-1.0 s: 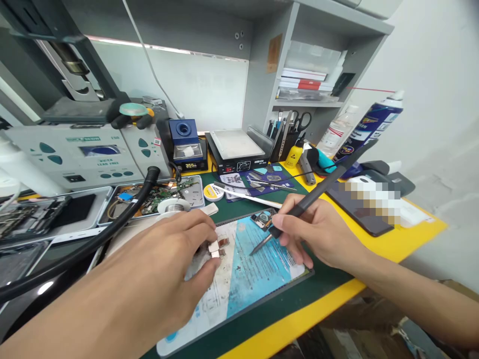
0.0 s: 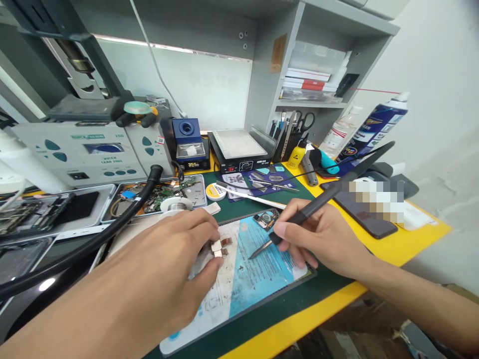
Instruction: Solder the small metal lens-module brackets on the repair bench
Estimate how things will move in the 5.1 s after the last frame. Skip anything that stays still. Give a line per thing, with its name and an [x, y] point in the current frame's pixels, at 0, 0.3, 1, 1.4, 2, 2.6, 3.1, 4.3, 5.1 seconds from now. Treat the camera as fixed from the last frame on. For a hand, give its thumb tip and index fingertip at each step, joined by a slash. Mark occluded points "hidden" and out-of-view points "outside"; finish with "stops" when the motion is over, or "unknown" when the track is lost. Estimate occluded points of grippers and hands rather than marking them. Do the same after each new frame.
black soldering iron: [317, 203] [324, 201] [328, 207] [328, 208] [326, 208] [324, 212] [327, 204] [344, 226] [339, 217]
right hand: [267, 237]/[281, 234] [269, 231]/[286, 232] [269, 234]/[286, 236] [270, 237]/[284, 238] [269, 237]/[282, 239] [266, 235]/[279, 239] [275, 229]/[288, 234] [277, 241]/[288, 251] [278, 236]/[285, 243]

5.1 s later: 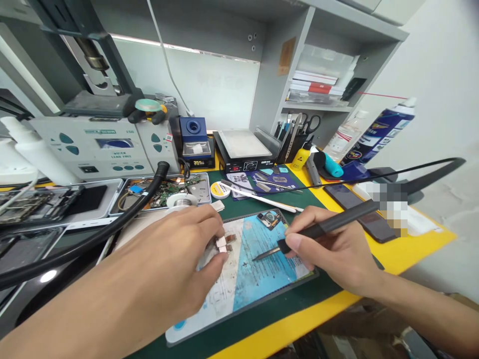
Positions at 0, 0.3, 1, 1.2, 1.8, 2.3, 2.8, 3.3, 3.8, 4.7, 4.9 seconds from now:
black soldering iron: [344, 217] [341, 220] [337, 217] [329, 218] [328, 215] [324, 215] [323, 214] [322, 214] stops
right hand: [282, 234]/[289, 241] [289, 248]/[291, 244] [290, 246]/[286, 243] [285, 249]/[279, 242] [286, 249]/[282, 242] [288, 248]/[283, 243] [286, 245]/[282, 240] [289, 247]/[285, 241] [282, 245]/[280, 239] stops

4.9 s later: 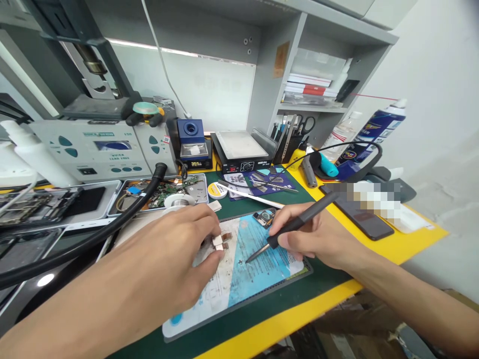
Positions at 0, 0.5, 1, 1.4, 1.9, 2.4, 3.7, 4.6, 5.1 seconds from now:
black soldering iron: [311, 212] [319, 208] [337, 232] [337, 231] [337, 237] [340, 234] [325, 214] [307, 200] [306, 207]
right hand: [273, 241]/[271, 237] [275, 225]/[287, 232] [275, 242]/[293, 251] [274, 239]/[292, 253] [269, 242]/[287, 253] [272, 239]/[292, 252] [272, 225]/[278, 231] [257, 217]/[267, 216] [257, 224]/[271, 224]

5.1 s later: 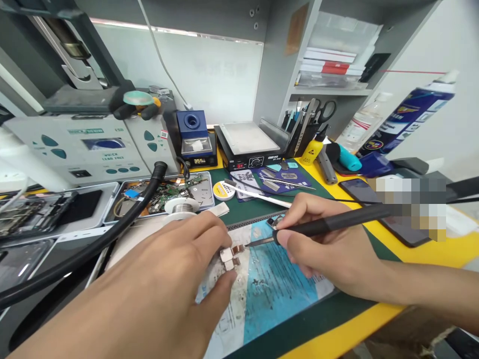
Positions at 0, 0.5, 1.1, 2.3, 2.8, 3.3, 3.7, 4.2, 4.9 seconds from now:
black soldering iron: [344, 219] [345, 222] [343, 223] [344, 219] [355, 227] [360, 228] [359, 229] [363, 237] [365, 257]
right hand: [275, 238]/[295, 241] [273, 237]/[297, 241] [272, 239]/[296, 242] [273, 237]/[292, 238] [281, 249]/[281, 240] [286, 244]/[292, 244] [287, 246]/[292, 247] [289, 266]/[293, 250] [292, 278]/[293, 266]

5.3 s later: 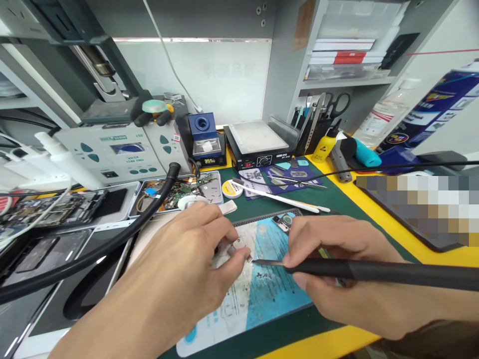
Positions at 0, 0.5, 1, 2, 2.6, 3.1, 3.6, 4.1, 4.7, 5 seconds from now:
black soldering iron: [370, 271] [362, 264] [359, 262] [360, 263] [361, 264] [359, 265] [361, 261] [359, 262] [362, 258] [360, 262]
right hand: [297, 281]/[296, 277] [290, 275]/[289, 272] [287, 271]/[285, 268] stops

